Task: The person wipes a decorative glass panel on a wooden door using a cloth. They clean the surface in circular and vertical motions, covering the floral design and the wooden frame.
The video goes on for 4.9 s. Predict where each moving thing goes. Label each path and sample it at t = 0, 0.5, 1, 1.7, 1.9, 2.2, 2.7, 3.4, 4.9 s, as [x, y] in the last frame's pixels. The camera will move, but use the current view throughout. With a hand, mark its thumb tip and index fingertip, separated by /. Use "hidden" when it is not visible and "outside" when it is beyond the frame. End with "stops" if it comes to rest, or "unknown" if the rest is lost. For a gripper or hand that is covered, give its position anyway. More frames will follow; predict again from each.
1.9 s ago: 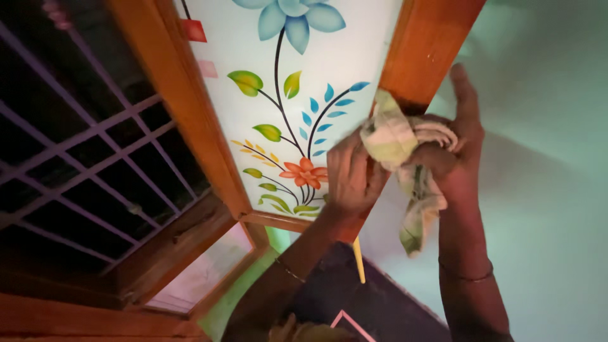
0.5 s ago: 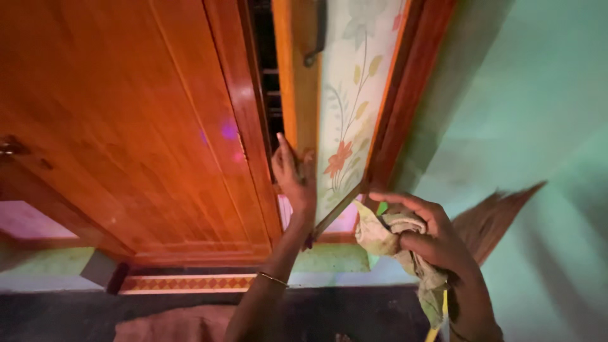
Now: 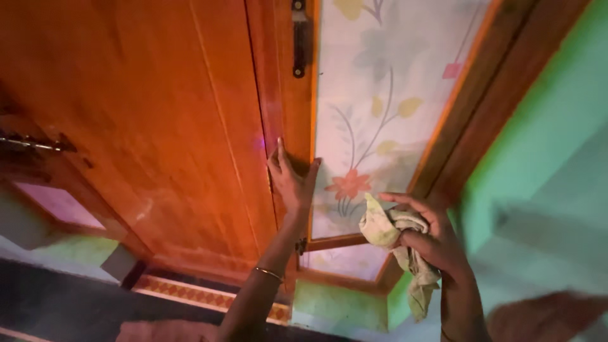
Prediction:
pale green cloth: [394, 233] [377, 187] [382, 191] [405, 168] [396, 167] [391, 164] [391, 160] [366, 167] [346, 147]
wooden shutter with floral glass panel: [380, 85] [384, 70] [383, 79] stops
left hand: [318, 160]/[278, 139] [311, 144]/[277, 124] [313, 141]/[284, 123] [307, 151]/[297, 132] [306, 167]/[302, 147] [308, 171]/[312, 149] [305, 172]/[314, 147] [304, 173]/[313, 148] [342, 179]/[327, 153]
right hand: [403, 240]/[383, 199] [378, 192]/[372, 163] [384, 195]/[378, 168] [406, 172]/[419, 148] [398, 168]/[406, 144] [394, 168]/[401, 142] [392, 167]/[399, 140] [365, 178]/[365, 153] [348, 156]/[352, 137]

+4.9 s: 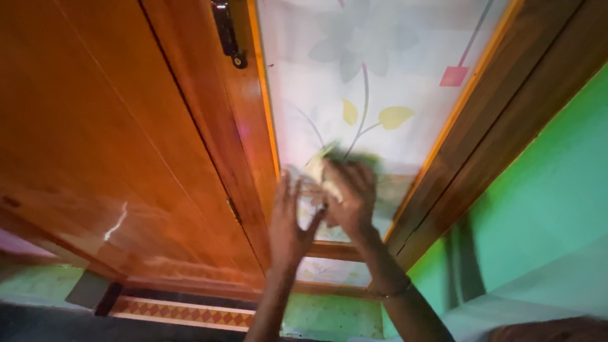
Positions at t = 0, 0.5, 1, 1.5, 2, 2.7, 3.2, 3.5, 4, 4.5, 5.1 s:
pale green cloth: [323, 173] [383, 171] [404, 167] [406, 185] [463, 130] [397, 127] [325, 151] [321, 124] [300, 121] [279, 110] [288, 119]
left hand: [321, 210]/[300, 180] [370, 223]/[364, 193] [367, 203]/[375, 187] [390, 209]/[400, 191] [428, 206]/[431, 195] [352, 179]/[348, 174] [285, 175]/[279, 155] [282, 151]/[259, 125] [278, 155]/[264, 133] [277, 153]/[252, 139] [292, 155]/[258, 137]
right hand: [327, 181]/[328, 160] [386, 182]/[391, 163] [411, 174]/[427, 154] [405, 190]/[414, 166] [468, 156]/[481, 116] [370, 148]/[425, 102] [304, 160]/[288, 146] [325, 138]/[325, 125] [293, 122]/[277, 112] [255, 116]/[248, 106] [241, 137]/[234, 131]

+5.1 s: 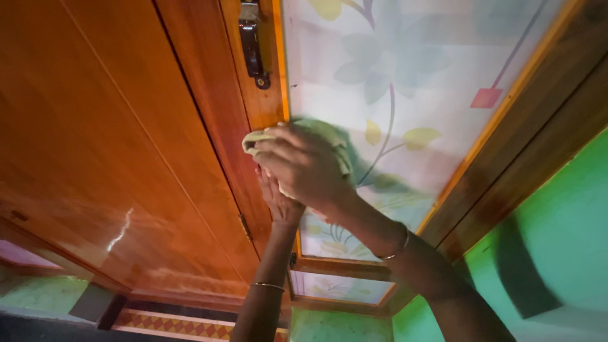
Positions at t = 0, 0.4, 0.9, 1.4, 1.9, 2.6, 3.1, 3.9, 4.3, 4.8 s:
pale green cloth: [309, 141] [301, 144] [363, 145] [338, 178] [336, 127] [353, 141] [400, 110] [387, 189] [428, 146] [343, 171]
left hand: [307, 174]/[273, 156] [297, 176]/[259, 178] [291, 172]/[264, 172] [288, 171]/[277, 159] [287, 171]/[280, 157] [288, 169]/[280, 156] [288, 170]/[281, 155] [391, 240]/[376, 209] [404, 189]/[395, 152] [331, 197]/[332, 185]
right hand: [262, 159]/[255, 153] [258, 168]/[251, 156] [359, 150]/[364, 132] [319, 204]/[329, 180] [327, 144]/[334, 125] [339, 144]/[344, 136] [377, 137]/[400, 100] [381, 204]/[389, 192] [431, 158]/[447, 138] [344, 177]/[338, 168]

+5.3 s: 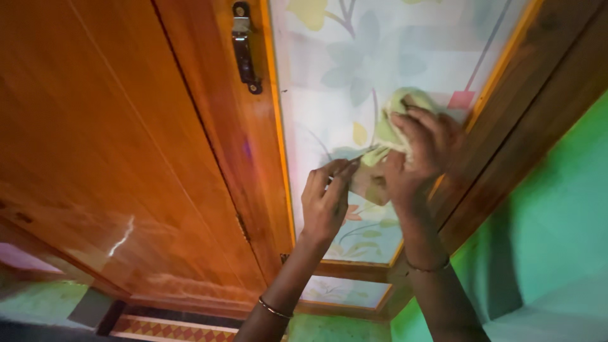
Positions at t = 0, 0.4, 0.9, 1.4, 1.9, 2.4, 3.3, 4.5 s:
pale green cloth: [394, 133] [389, 158] [386, 149] [373, 120] [375, 111] [356, 64] [332, 89] [356, 30]
left hand: [342, 178]/[352, 161] [329, 151]/[338, 135] [263, 73]/[226, 51] [269, 81]/[227, 69] [272, 85]/[238, 79] [270, 82]/[237, 75] [272, 85]/[245, 74] [267, 89]/[243, 79]
right hand: [404, 134]/[400, 117] [354, 187]/[381, 154] [369, 166]/[388, 145] [361, 133]/[377, 107] [366, 123]/[379, 99] [348, 76]/[354, 46] [317, 119]/[327, 86] [361, 25]/outside

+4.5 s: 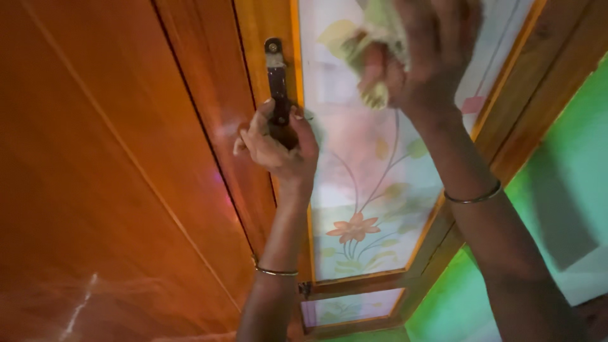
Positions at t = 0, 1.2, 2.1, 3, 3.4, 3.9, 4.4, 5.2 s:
pale green cloth: [378, 48] [401, 66] [390, 217] outside outside outside outside outside
wooden shutter with floral glass panel: [388, 109] [379, 112] [430, 174] [420, 194] [508, 209] outside outside outside
left hand: [290, 112]/[269, 103] [286, 110]/[265, 102] [303, 189]/[294, 178] [371, 323]/[339, 285] outside outside outside outside
right hand: [381, 43]/outside [408, 69]/[413, 41] [398, 225]/[388, 212] outside/[546, 326] outside outside outside outside

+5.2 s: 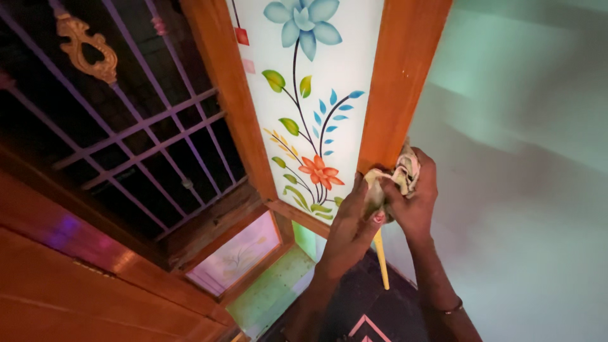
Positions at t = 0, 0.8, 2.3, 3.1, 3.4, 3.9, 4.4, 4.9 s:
pale green cloth: [394, 181] [405, 176] [398, 165] [392, 153] [388, 167] [407, 100] [395, 90] [368, 158]
wooden shutter with floral glass panel: [309, 95] [326, 88] [312, 69] [306, 66] [312, 68] [315, 57] [311, 60] [306, 73]
left hand: [382, 212]/[363, 179] [411, 223]/[388, 177] [377, 174]/[383, 158] [363, 170]/[363, 157] [364, 177]/[364, 168] [392, 143]/[387, 105] [397, 162]/[369, 107] [355, 171]/[353, 147]
right hand: [386, 179]/[413, 151] [395, 176]/[416, 157] [393, 165]/[415, 147] [383, 162]/[385, 141] [376, 172]/[384, 156] [393, 115]/[409, 88] [378, 98]/[389, 74] [356, 166]/[363, 153]

